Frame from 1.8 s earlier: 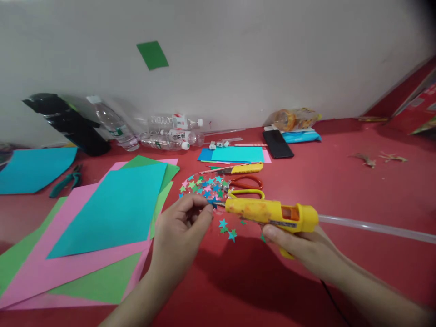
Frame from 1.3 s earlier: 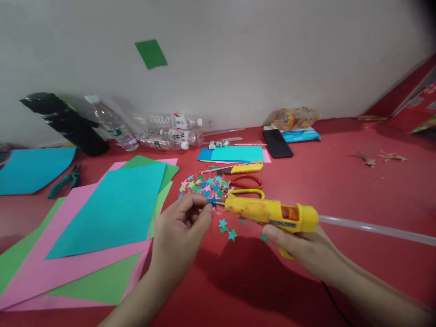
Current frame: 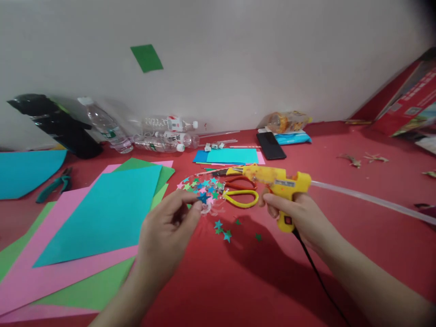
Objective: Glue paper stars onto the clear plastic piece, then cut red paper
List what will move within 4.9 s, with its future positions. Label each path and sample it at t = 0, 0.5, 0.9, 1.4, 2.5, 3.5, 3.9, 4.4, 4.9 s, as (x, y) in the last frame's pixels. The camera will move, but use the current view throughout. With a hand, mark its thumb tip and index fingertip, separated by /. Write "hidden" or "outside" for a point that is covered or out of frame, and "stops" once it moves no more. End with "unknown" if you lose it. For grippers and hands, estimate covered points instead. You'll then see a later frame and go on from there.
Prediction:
yellow hot glue gun: (279, 183) (253, 194) stops
blue paper star: (203, 197) (199, 209) (206, 224) hidden (211, 224) (210, 223) (207, 219) stops
left hand: (198, 201)/(200, 209) (195, 211)/(195, 216) (201, 226)/(199, 235) (183, 226)/(190, 219) (198, 227)/(206, 213) (201, 219)/(207, 220) (200, 215)/(205, 220) (199, 215)/(204, 220) (199, 218)/(205, 216)
right hand: (263, 196)/(260, 205) (252, 202)/(267, 214) (218, 230)/(222, 242) (225, 205)/(225, 213) (216, 219)/(215, 223) (212, 215)/(211, 219) (213, 214)/(208, 212) (215, 211)/(209, 209) (215, 213)/(209, 209)

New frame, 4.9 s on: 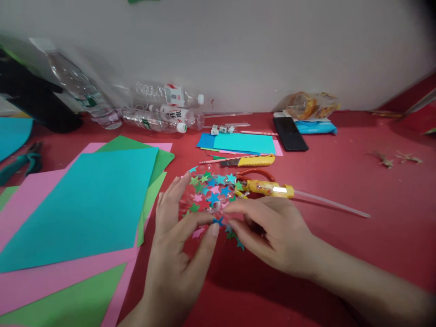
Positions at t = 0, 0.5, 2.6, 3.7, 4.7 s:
right hand: (235, 221)/(226, 214) (230, 226)/(224, 227) (257, 220)/(259, 221) (272, 243)/(277, 250) unknown

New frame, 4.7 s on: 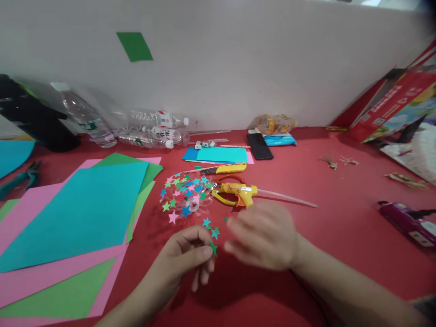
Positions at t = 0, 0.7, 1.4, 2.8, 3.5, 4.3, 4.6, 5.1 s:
yellow hot glue gun: (241, 192) (257, 168) (235, 204) (250, 224) (253, 227) (266, 185) (245, 186) (239, 191)
green paper star: (213, 248) (204, 230) (217, 235) (181, 212) (182, 211) (191, 219) (212, 232) (214, 237)
left hand: (214, 246)/(208, 251) (202, 229)/(200, 237) (214, 237)/(214, 244) (176, 218)/(181, 224) (175, 219)/(182, 225) (183, 225)/(189, 232) (209, 232)/(208, 243) (214, 239)/(214, 250)

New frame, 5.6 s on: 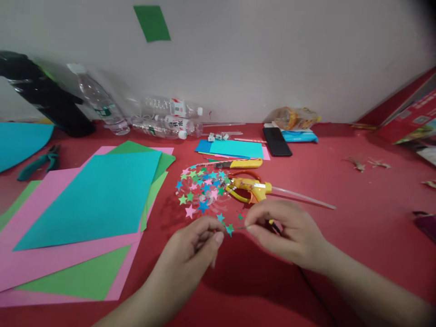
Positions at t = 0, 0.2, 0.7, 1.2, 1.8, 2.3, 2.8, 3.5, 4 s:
green paper star: (239, 228) (238, 223) (236, 213) (229, 214) (227, 212) (225, 213) (222, 214) stops
left hand: (220, 232)/(225, 240) (210, 229)/(215, 216) (224, 245)/(226, 217) (223, 238)/(224, 210) (221, 238)/(225, 214) (222, 229)/(224, 218) (221, 217)/(221, 220) (219, 215)/(219, 218) (218, 214)/(217, 217)
right hand: (250, 225)/(248, 231) (248, 215)/(247, 224) (249, 212)/(251, 218) (238, 209)/(238, 217) (235, 210)/(235, 217) (232, 208)/(230, 214) (229, 214)/(225, 215) stops

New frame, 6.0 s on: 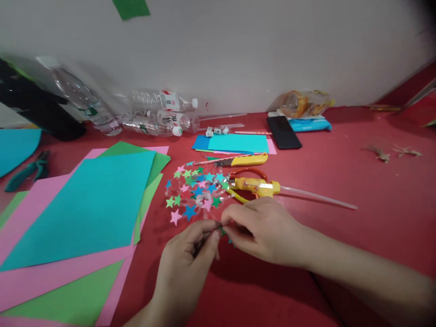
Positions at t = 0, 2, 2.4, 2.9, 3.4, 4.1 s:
blue paper star: (189, 212) hidden (190, 187) (194, 190) (198, 204) (186, 189)
green paper star: (221, 230) hidden (220, 186) (225, 195) (228, 202) (220, 190)
right hand: (229, 224)/(229, 229) (245, 196)/(229, 185) (241, 205)/(230, 194) (237, 207)/(230, 199) (241, 209)/(236, 210) (238, 211)/(239, 217)

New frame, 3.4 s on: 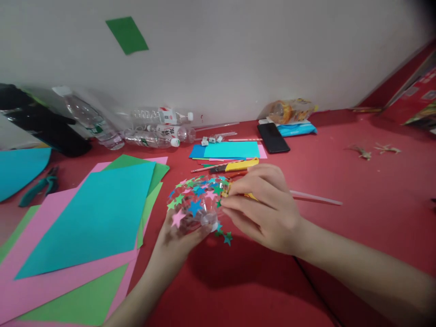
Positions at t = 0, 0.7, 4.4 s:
blue paper star: (195, 208) (184, 195) (200, 220)
green paper star: (219, 203) (214, 194) (225, 219)
left hand: (212, 225)/(200, 204) (210, 219)/(194, 202) (179, 223)/(177, 194)
right hand: (228, 208)/(223, 208) (226, 210)/(227, 215) (225, 193)/(225, 186)

